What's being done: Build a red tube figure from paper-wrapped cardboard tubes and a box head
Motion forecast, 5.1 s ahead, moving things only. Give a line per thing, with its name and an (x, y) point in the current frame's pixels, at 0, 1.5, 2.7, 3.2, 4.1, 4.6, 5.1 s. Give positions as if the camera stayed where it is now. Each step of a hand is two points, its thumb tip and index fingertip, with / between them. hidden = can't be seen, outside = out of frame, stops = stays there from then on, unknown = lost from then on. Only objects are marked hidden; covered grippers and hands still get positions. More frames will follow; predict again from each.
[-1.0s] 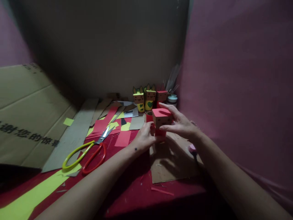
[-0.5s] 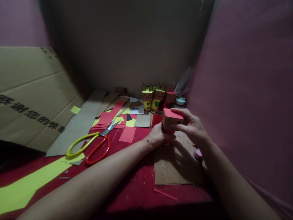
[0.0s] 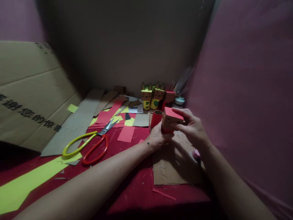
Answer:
left hand: (175, 135)/(174, 122) (176, 132)/(172, 119) (174, 131)/(174, 121) (174, 137)/(175, 123) (169, 125)/(164, 107) stops
right hand: (172, 125)/(173, 109) (172, 131)/(173, 110) (172, 130)/(173, 114) (172, 130)/(173, 113) (174, 131)/(175, 106) (170, 135)/(169, 111) (167, 132)/(168, 113)

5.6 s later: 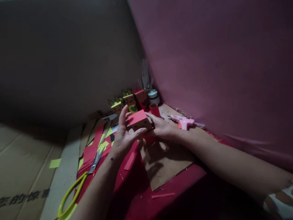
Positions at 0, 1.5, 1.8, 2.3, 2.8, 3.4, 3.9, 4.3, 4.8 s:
red tube figure with box head: (142, 125) (143, 122) (143, 125) (143, 125) (143, 125) (147, 120) (149, 115) (149, 115) (151, 110)
left hand: (144, 128)/(128, 106) (148, 127)/(144, 109) (137, 120)/(128, 105) (137, 120)/(133, 111) (138, 121)/(130, 111) (125, 119)/(118, 113) (146, 132)/(140, 122) (144, 134)/(143, 135) (152, 134)/(153, 141)
right hand: (143, 137)/(136, 117) (145, 136)/(137, 112) (144, 121)/(142, 106) (142, 116)/(140, 107) (141, 126)/(142, 107) (145, 126)/(142, 118) (148, 114)/(147, 113) (149, 113)/(148, 111) (149, 113)/(149, 103)

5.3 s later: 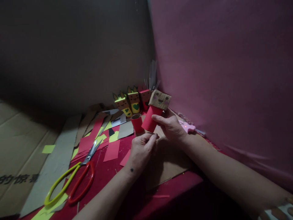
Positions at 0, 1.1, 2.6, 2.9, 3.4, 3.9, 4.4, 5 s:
red tube figure with box head: (156, 111) (147, 118) (148, 118) (148, 118) (148, 118) (149, 118) (148, 120) (146, 124)
left hand: (159, 135)/(159, 148) (153, 135)/(150, 128) (149, 132)/(150, 128) (150, 133)/(151, 128) (149, 132)/(151, 128) (147, 131)/(150, 126) (146, 135)/(147, 128) (146, 137)/(149, 133)
right hand: (153, 115)/(155, 105) (144, 133)/(148, 105) (145, 132)/(146, 105) (145, 132)/(147, 105) (145, 132)/(147, 106) (146, 133)/(145, 110) (146, 134)/(143, 111) (148, 141)/(142, 122)

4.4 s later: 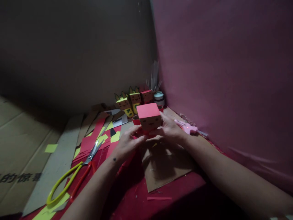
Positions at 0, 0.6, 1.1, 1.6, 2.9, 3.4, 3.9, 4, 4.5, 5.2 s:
left hand: (148, 135)/(149, 129) (148, 138)/(151, 134) (148, 140)/(150, 135) (148, 140)/(150, 135) (143, 144)/(149, 136) (133, 132)/(131, 125) unknown
right hand: (147, 135)/(145, 111) (149, 142)/(144, 122) (151, 142)/(144, 120) (152, 141)/(144, 122) (151, 143)/(145, 127) (149, 144)/(146, 135) (150, 140)/(148, 135) (150, 138)/(150, 133) (147, 135)/(150, 126) (148, 136)/(150, 127)

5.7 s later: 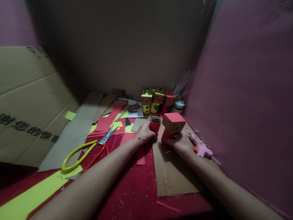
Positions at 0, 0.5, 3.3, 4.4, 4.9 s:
red paper-wrapped cardboard tube: hidden hidden (247, 143) (153, 132) (161, 137)
left hand: (158, 130)/(157, 128) (159, 129)/(157, 127) (153, 127)/(151, 118) (140, 127)/(135, 138) (145, 136)/(140, 146)
right hand: (164, 139)/(167, 135) (170, 142)/(167, 132) (222, 131)/(205, 121) (159, 143)/(155, 142) (156, 146)/(153, 149)

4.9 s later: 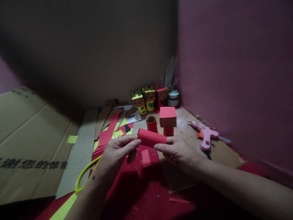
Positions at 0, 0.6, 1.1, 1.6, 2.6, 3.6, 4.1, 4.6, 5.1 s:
red paper-wrapped cardboard tube: (152, 139) (150, 144) (124, 131) (129, 131) (136, 135) (150, 140) (148, 142) (157, 149) (158, 158)
left hand: (140, 141)/(138, 151) (145, 153)/(145, 147) (117, 131)/(118, 129) (124, 131)/(127, 130) (133, 134)/(134, 136) (149, 149)/(148, 139) (143, 146)/(146, 143) (140, 146)/(138, 141) (151, 152)/(156, 147)
right hand: (152, 147)/(152, 151) (162, 151)/(162, 161) (163, 153)/(159, 155) (163, 148)/(158, 153) (161, 152)/(166, 153) (159, 148)/(158, 153) (166, 150)/(162, 149) (165, 146)/(158, 144) (162, 157)/(153, 139)

